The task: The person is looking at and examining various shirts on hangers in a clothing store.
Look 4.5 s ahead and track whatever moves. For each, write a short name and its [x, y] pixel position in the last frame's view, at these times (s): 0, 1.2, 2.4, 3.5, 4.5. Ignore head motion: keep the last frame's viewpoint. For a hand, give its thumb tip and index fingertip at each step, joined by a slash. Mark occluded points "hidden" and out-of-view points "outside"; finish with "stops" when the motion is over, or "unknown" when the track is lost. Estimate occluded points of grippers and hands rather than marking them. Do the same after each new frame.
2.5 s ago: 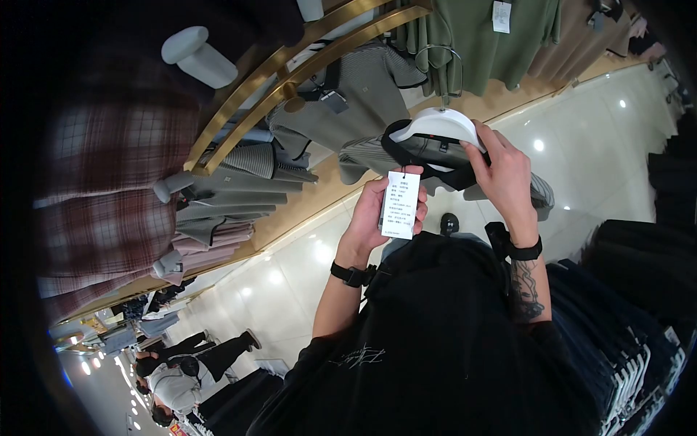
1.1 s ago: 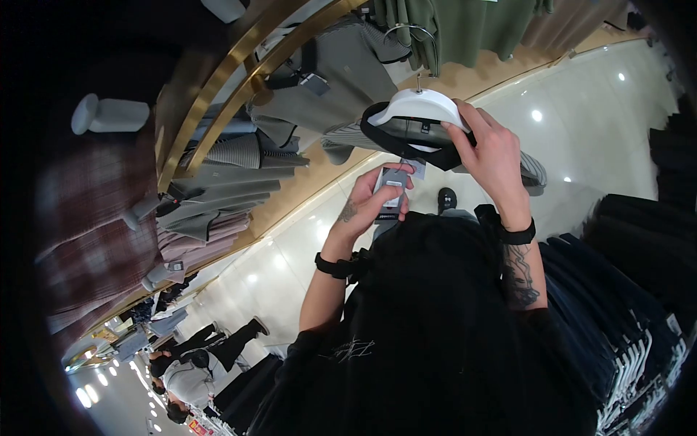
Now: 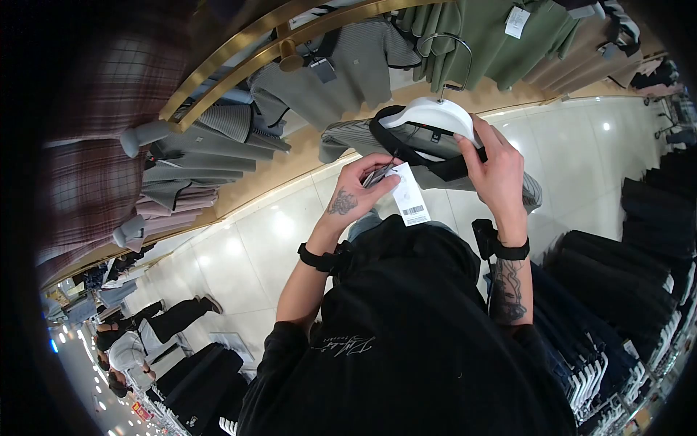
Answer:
left hand: [398, 180]/[399, 164] [394, 168]/[396, 147] [395, 166]/[395, 147] [393, 167]/[395, 148] [374, 156]/[394, 145]

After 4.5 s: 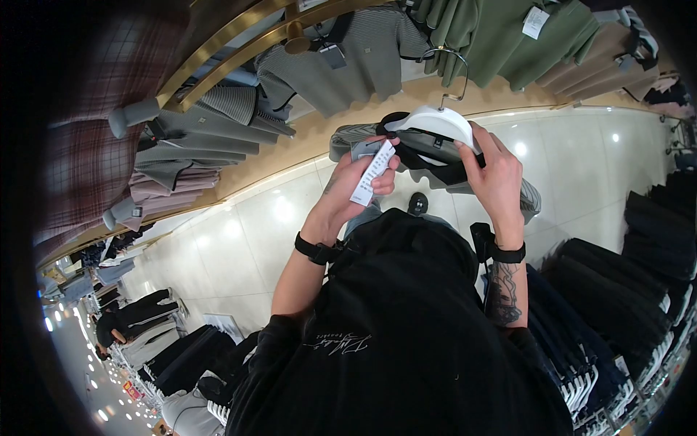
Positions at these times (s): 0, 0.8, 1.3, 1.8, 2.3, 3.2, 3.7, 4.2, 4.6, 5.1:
gray striped polo shirt with black collar on white hanger: [436, 156] [432, 162] [424, 175] [377, 190] [334, 221] [296, 184] [247, 150] [218, 129] [212, 136] [215, 135]
left hand: [376, 152]/[398, 142] [379, 153]/[412, 143] [375, 167]/[409, 161] [257, 237]/[286, 227] [231, 279]/[234, 273] [205, 249]/[205, 242] [175, 216]/[176, 209] [150, 184]/[151, 178] [167, 171]/[167, 166] [231, 174]/[234, 172]
right hand: [461, 144]/[470, 126] [463, 146]/[470, 129] [453, 160]/[457, 140] [342, 214]/[342, 193] [260, 258]/[256, 239] [203, 222]/[199, 205] [148, 180]/[144, 165] [130, 149]/[132, 135] [141, 143]/[134, 124] [266, 194]/[270, 187]

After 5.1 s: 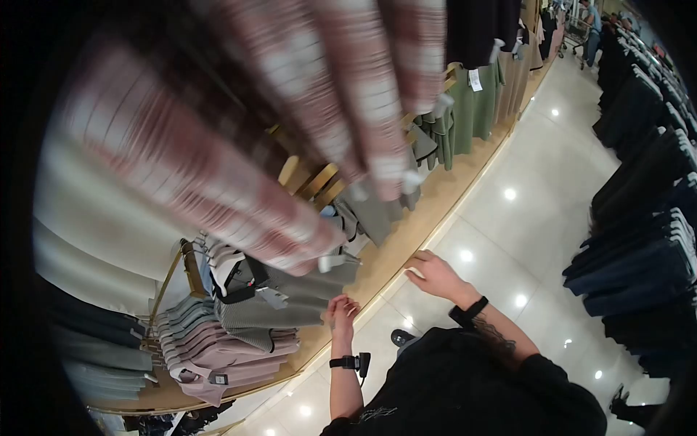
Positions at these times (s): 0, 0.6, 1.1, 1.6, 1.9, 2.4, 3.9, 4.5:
gray striped polo shirt with black collar on white hanger: [376, 207] [376, 207] [376, 207] [385, 179] [401, 169] [444, 186] [442, 229] [439, 236]
left hand: [342, 297]/[344, 296] [436, 228]/[439, 227] [349, 176]/[339, 173] [351, 178]/[338, 179] [380, 153]/[366, 153] [449, 175]/[441, 171] [419, 268]/[435, 247] [418, 272]/[430, 249]
right hand: [409, 272]/[408, 267] [512, 231]/[511, 230] [504, 190]/[502, 190] [490, 163]/[490, 165] [485, 166]/[483, 166] [494, 154]/[486, 140] [450, 202]/[452, 189] [444, 208]/[445, 195]

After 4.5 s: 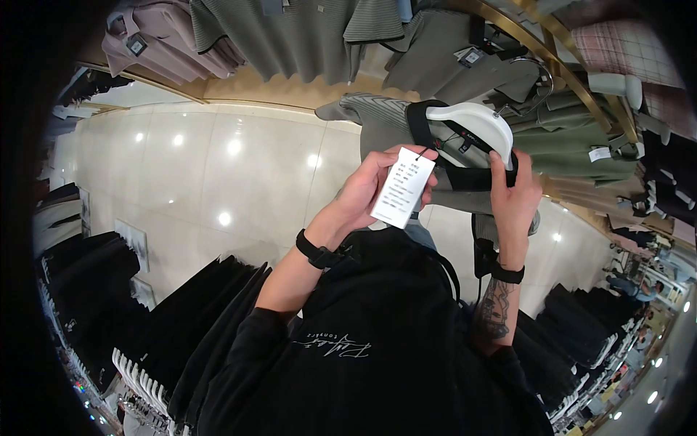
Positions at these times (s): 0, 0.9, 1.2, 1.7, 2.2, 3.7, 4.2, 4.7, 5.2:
gray striped polo shirt with black collar on white hanger: [441, 158] [444, 162] [446, 164] [472, 172] [481, 151] [532, 174] [530, 171] [525, 172] [521, 173]
left hand: [395, 151]/[434, 155] [402, 148]/[439, 152] [417, 154]/[437, 147] [466, 174]/[466, 159] [499, 170]/[504, 162] [538, 159]/[542, 158] [537, 167]/[545, 158] [538, 170]/[542, 158] [531, 171]/[537, 160]
right hand: [493, 156]/[508, 153] [486, 157]/[503, 153] [487, 158]/[501, 155] [505, 170]/[518, 170] [523, 160]/[533, 160] [566, 182]/[570, 185] [563, 179]/[568, 181] [557, 179]/[562, 180] [556, 181]/[560, 182]

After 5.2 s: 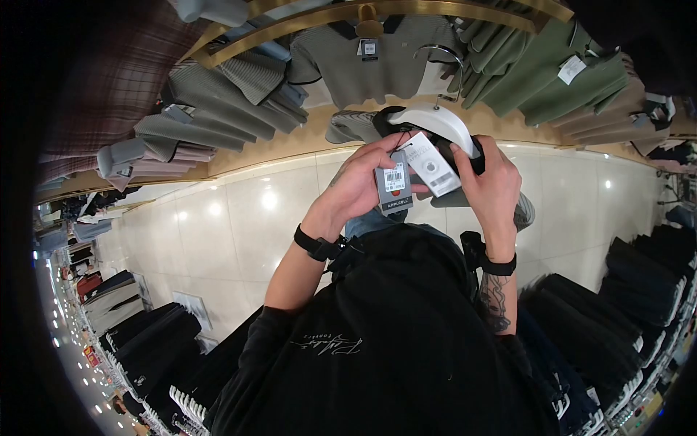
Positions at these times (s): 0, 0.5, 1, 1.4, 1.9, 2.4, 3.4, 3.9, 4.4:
gray striped polo shirt with black collar on white hanger: [433, 155] [434, 160] [430, 160] [429, 163] [425, 166] stops
left hand: [392, 161]/[420, 135] [390, 165]/[416, 138] [382, 148]/[415, 149] [380, 155]/[407, 153] [378, 168]/[404, 153] [381, 178]/[401, 168] [383, 172]/[397, 164] [371, 167]/[400, 168] [367, 171]/[409, 158]
right hand: [458, 148]/[475, 144] [455, 151]/[473, 147] [454, 149]/[472, 147] [454, 151]/[472, 150] [452, 155]/[470, 152] [447, 159]/[465, 157] [444, 157]/[464, 156] stops

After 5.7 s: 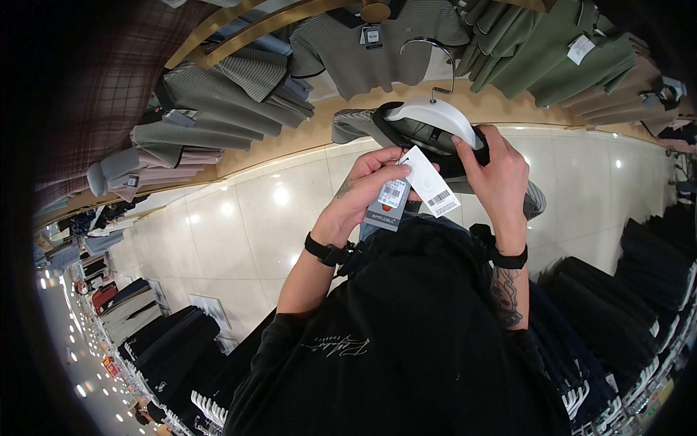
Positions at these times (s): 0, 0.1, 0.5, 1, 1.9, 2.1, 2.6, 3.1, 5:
gray striped polo shirt with black collar on white hanger: [436, 150] [436, 150] [421, 153] [334, 189] [180, 249] [160, 229] [138, 155] [150, 131] hidden
left hand: [409, 167]/[421, 156] [409, 166]/[422, 155] [380, 165]/[385, 151] [291, 198]/[302, 183] [176, 247]/[181, 252] [153, 226]/[162, 234] [136, 165]/[141, 167] [158, 147]/[161, 147] [330, 8]/[340, 3]
right hand: [460, 140]/[478, 130] [457, 139]/[478, 133] [444, 139]/[462, 128] [354, 163]/[367, 143] [167, 223]/[162, 209] [139, 193]/[137, 179] [127, 118]/[129, 105] [145, 104]/[147, 91] [467, 233]/[472, 230]

